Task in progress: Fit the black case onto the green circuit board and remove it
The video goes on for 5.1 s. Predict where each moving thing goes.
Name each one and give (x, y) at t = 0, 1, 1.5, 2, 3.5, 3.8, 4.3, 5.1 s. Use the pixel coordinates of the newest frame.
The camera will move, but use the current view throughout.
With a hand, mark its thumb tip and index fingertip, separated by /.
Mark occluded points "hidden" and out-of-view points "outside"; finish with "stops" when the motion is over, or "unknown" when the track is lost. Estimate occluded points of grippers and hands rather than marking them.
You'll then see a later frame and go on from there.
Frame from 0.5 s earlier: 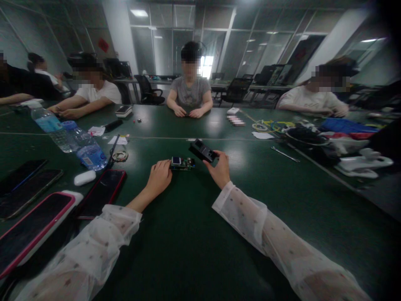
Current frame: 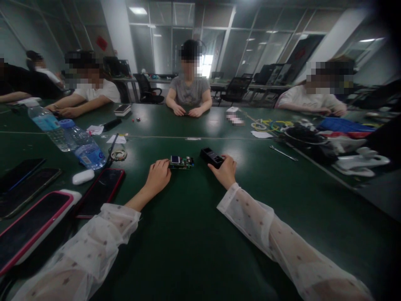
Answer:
black plastic case: (212, 158) (200, 153) (185, 157) (182, 161) (185, 160) stops
left hand: (169, 169)/(172, 163) (168, 169)/(171, 163) (168, 169)/(172, 163) (166, 168)/(168, 155) (167, 168)/(170, 153) (168, 168)/(170, 155) (171, 169)/(172, 163) (173, 169)/(172, 166)
right hand: (210, 164)/(221, 156) (204, 161)/(210, 150) (191, 163)/(192, 149) (189, 166)/(189, 152) (189, 167)/(191, 155) (189, 165)/(193, 155) (190, 165)/(195, 156) (193, 166)/(196, 156)

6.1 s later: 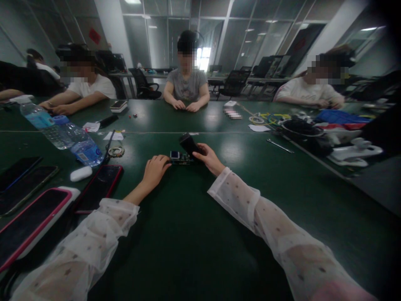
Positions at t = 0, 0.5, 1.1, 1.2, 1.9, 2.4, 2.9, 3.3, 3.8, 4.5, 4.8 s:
black plastic case: (192, 146) (211, 149) (210, 153) (210, 153) (210, 152) (210, 147) (186, 148) (182, 153) stops
right hand: (193, 153)/(195, 146) (207, 154)/(218, 148) (217, 148)/(225, 142) (218, 148)/(225, 143) (206, 156)/(216, 149) (210, 151)/(217, 144) (189, 154)/(192, 141) (187, 158)/(186, 144) (184, 162)/(184, 147) (193, 150)/(193, 146) (185, 163)/(188, 149)

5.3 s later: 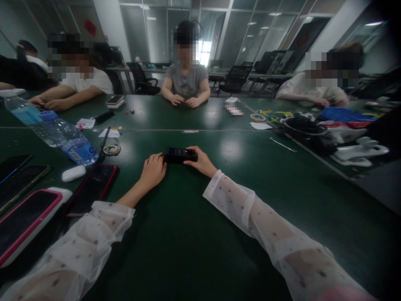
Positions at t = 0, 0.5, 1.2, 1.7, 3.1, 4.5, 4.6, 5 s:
black plastic case: (180, 156) (182, 153) (205, 144) (206, 150) (205, 150) (179, 151) (178, 152) (178, 155)
right hand: (185, 163)/(187, 150) (185, 160)/(187, 149) (204, 152)/(215, 143) (204, 155)/(214, 146) (205, 154)/(213, 147) (185, 158)/(186, 142) (185, 158)/(185, 143) (183, 160)/(188, 142)

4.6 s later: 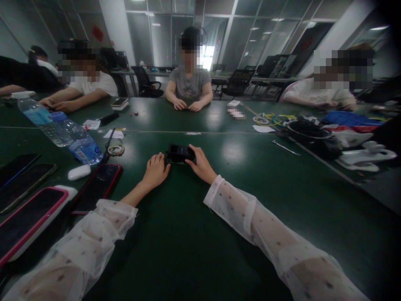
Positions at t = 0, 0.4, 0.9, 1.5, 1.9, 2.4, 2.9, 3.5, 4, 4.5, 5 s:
black plastic case: (181, 153) (180, 157) (182, 157) (185, 152) (205, 142) (209, 151) stops
right hand: (187, 160)/(188, 145) (186, 162)/(191, 143) (187, 163)/(187, 149) (188, 159)/(192, 147) (205, 152)/(214, 142) (208, 156)/(217, 148) (211, 152)/(223, 145) (209, 153)/(219, 147) (208, 155)/(216, 148) stops

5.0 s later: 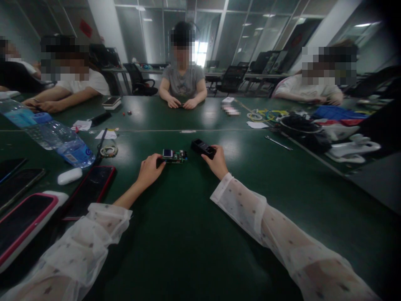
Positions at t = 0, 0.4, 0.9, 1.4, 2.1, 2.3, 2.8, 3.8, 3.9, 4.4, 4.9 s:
black plastic case: (203, 149) (203, 149) (203, 149) (203, 150) (202, 150) (202, 150) (201, 150) (195, 142) (185, 144) (177, 154) (176, 156)
right hand: (203, 155)/(211, 146) (202, 154)/(210, 146) (203, 155)/(211, 147) (203, 155)/(211, 147) (203, 155)/(211, 146) (202, 155)/(211, 147) (204, 155)/(210, 147) (198, 150)/(206, 138) (190, 151)/(197, 138) (181, 159)/(185, 143) (190, 149)/(192, 142)

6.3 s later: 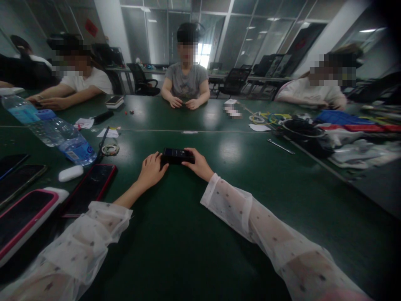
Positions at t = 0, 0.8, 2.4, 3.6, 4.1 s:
black plastic case: (179, 156) (180, 152) hidden (211, 153) (210, 153)

